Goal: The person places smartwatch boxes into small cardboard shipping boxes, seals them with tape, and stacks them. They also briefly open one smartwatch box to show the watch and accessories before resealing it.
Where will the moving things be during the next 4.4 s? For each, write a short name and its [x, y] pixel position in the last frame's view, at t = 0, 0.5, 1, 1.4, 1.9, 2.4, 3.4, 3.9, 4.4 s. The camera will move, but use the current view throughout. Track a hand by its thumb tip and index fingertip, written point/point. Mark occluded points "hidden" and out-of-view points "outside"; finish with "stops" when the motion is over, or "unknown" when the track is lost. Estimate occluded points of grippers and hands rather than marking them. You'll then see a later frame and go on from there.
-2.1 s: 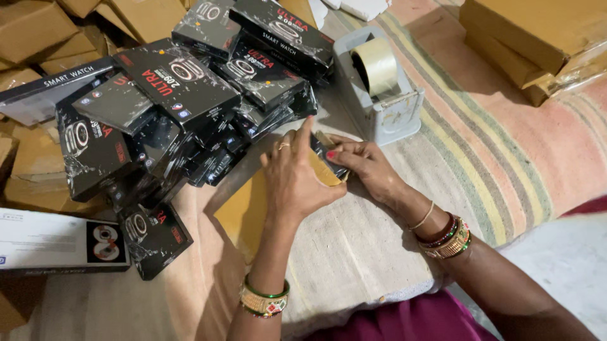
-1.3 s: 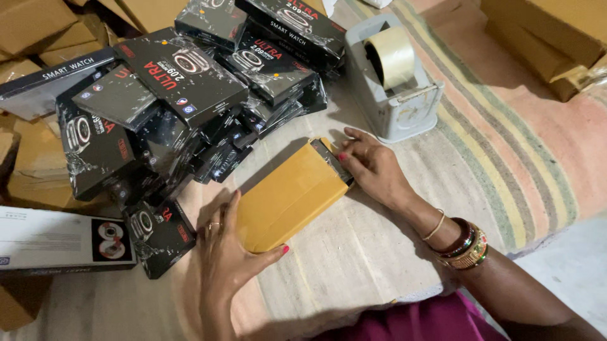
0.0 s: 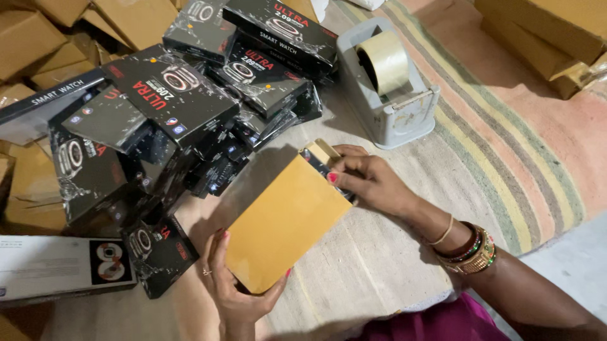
small brown cardboard shipping box: [285, 223] [284, 223] [287, 218] [284, 215] [304, 189] [298, 166] [303, 172] [300, 171] [290, 178]
black smartwatch box: [324, 172] [322, 176] [318, 174] [322, 175] [258, 167] [269, 130] [279, 142] [282, 137] [274, 143]
left hand: [284, 267]/[227, 234] [283, 267]/[227, 231] [290, 279]/[236, 216] [337, 225]/[289, 143] [286, 166]/[211, 117] [224, 126]/[230, 95] [243, 129]/[254, 110] [235, 130]/[237, 105] [223, 147]/[225, 120]
right hand: [332, 180]/[333, 183] [331, 177]/[320, 170] [325, 188]/[321, 173] [338, 173]/[336, 146] [303, 147]/[273, 132] [293, 128]/[305, 93] [298, 148]/[302, 126] [299, 128]/[273, 104] [311, 122]/[273, 87]

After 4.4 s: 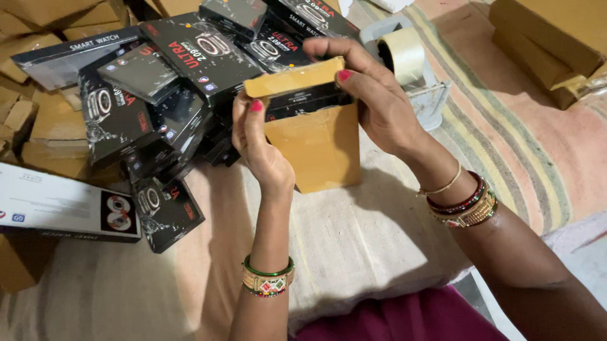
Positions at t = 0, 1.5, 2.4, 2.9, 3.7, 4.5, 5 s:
small brown cardboard shipping box: [313, 137] [316, 142] [320, 142] [323, 140] [322, 139] [304, 151] [310, 154]
black smartwatch box: [303, 101] [302, 115] hidden hidden hidden hidden hidden
left hand: [254, 101]/[258, 78] [283, 121]/[272, 98] [306, 133]/[287, 117] [305, 131]/[286, 115] [308, 127]/[289, 109] [303, 114]/[286, 98] [266, 94]/[265, 75]
right hand: [343, 81]/[312, 45] [336, 94]/[318, 88] [421, 78]/[439, 68] [445, 68]/[445, 76] [449, 98]/[448, 98] [303, 106]/[290, 83] [301, 120]/[275, 96]

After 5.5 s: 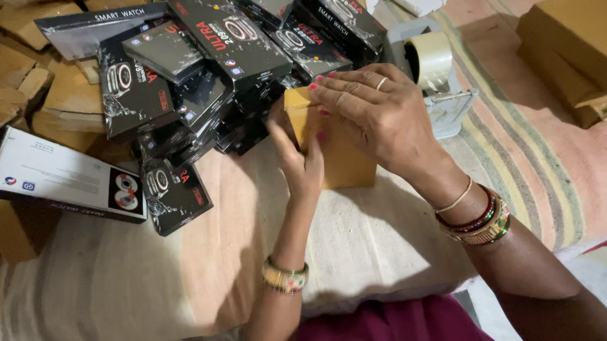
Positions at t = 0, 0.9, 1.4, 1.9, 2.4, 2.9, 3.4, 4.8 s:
small brown cardboard shipping box: [337, 142] [286, 183] [286, 186] [319, 163] [318, 158] [322, 164] [318, 170] [503, 74]
left hand: [315, 126]/[293, 106] [237, 171]/[241, 160] [240, 170]/[250, 167] [268, 141]/[277, 138] [278, 172]/[257, 162] [263, 173]/[249, 147] [306, 180]/[286, 149] [275, 174]/[265, 162]
right hand: [325, 110]/[311, 86] [309, 144]/[307, 121] [309, 150]/[302, 128] [346, 127]/[339, 109] [353, 127]/[362, 107] [374, 108]/[362, 95] [334, 155]/[328, 121] [485, 136]/[538, 69]

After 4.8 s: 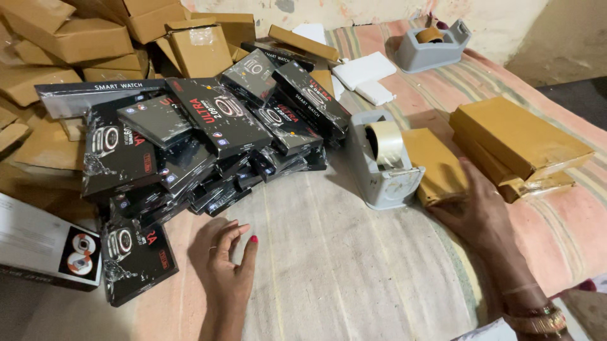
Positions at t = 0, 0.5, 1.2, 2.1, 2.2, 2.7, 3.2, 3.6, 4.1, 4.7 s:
small brown cardboard shipping box: [434, 166] [441, 151] [447, 149] stops
black Ultra smartwatch box lid: [218, 114] [218, 114] [218, 114] [355, 176] [315, 176] [281, 223] [283, 221] [307, 219] [319, 224] [312, 226]
small brown cardboard shipping box: [14, 265] [14, 265] [14, 265] [14, 265] [14, 265] [14, 265] outside [151, 265] [231, 267] [242, 249]
left hand: [252, 239]/[244, 227] [250, 241]/[242, 231] [256, 239]/[247, 229] [259, 237]/[254, 230] [258, 237]/[256, 232] [165, 245]/[144, 239] outside [96, 297]/[90, 293] [253, 219]/[227, 198] [288, 238]/[282, 234]
right hand: [431, 210]/[461, 162] [431, 193]/[455, 158] [391, 154]/[406, 118] [305, 155]/[305, 126] [287, 193]/[276, 151] [292, 254]/[263, 192] [286, 250]/[265, 188] [310, 220]/[301, 199] [330, 204]/[310, 181] [316, 249]/[300, 198]

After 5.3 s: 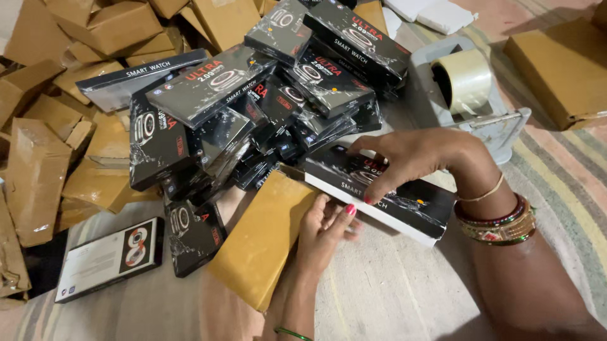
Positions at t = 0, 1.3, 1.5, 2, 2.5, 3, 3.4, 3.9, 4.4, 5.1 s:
black Ultra smartwatch box lid: [379, 188] [410, 176] [401, 173] [374, 110] [362, 95] stops
white plastic watch tray: [375, 213] [338, 189] [314, 182] [214, 189] [232, 179] [287, 173] [295, 172] [288, 178] [298, 178] [313, 179]
black ribbed watch strap: hidden [342, 207] [342, 207] [342, 207] [361, 219] [355, 120] [286, 176] [270, 183] [290, 181] [317, 194]
black ribbed watch strap with buckle: hidden hidden [343, 202] [343, 202] hidden hidden hidden hidden [369, 121] [292, 172]
white charging cable: hidden hidden hidden [312, 200] [312, 200] hidden hidden hidden [363, 125] [371, 174]
left hand: [350, 208]/[346, 194] [357, 149]/[298, 133] [336, 147]/[287, 122] [210, 206]/[207, 157] [198, 194]/[210, 140] [249, 167]/[270, 125] [236, 161]/[284, 126] [210, 169]/[261, 128] [242, 152]/[283, 128] [245, 155]/[290, 126]
right hand: [368, 203]/[349, 151] [404, 198]/[376, 147] [395, 201]/[369, 146] [368, 141]/[381, 76] [337, 208]/[358, 189] [355, 116]/[355, 111] [295, 175]/[295, 162] [348, 182]/[347, 171] [375, 142]/[389, 131] [335, 130]/[347, 125]

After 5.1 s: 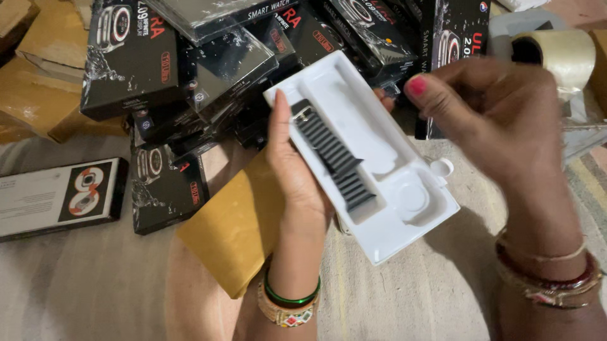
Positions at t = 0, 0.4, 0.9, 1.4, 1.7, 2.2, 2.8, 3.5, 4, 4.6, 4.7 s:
white plastic watch tray: [360, 156] [315, 149] [351, 161] [358, 159] [336, 150] [332, 151] [348, 157] [351, 157] [350, 160] [339, 160] [338, 159]
black ribbed watch strap: [343, 175] [308, 178] [342, 181] [341, 182] [322, 178] [319, 180] [334, 182] [341, 181] [338, 183] [325, 186] [325, 186]
black ribbed watch strap with buckle: [324, 140] [287, 144] [328, 151] [319, 146] [295, 147] [292, 150] [313, 153] [319, 153] [318, 153] [305, 154] [304, 153]
white charging cable: [440, 169] [423, 153] [433, 96] [369, 141] [339, 139] [339, 143] [362, 153] [363, 150] [362, 152] [355, 156] [355, 155]
silver smartwatch body: [341, 225] [341, 225] [341, 225] [369, 198] [386, 181] [416, 151] [498, 69] [420, 142] [409, 192] [398, 198] [397, 198]
left hand: [276, 98]/[344, 74] [246, 107]/[300, 70] [288, 105]/[340, 89] [270, 106]/[337, 76] [235, 114]/[302, 69] [232, 117]/[300, 72] [268, 113]/[331, 79] [276, 109]/[333, 83] [273, 110]/[337, 84] [261, 108]/[330, 83] [261, 109]/[329, 84]
right hand: [412, 96]/[424, 94] [432, 167]/[435, 153] [456, 108]/[459, 102] [419, 118]/[417, 108] [401, 215]/[374, 166] [407, 191]/[387, 154] [567, 18]/[488, 48] [427, 138]/[401, 126] [419, 180]/[399, 165] [424, 174]/[421, 165] [426, 166]/[425, 164]

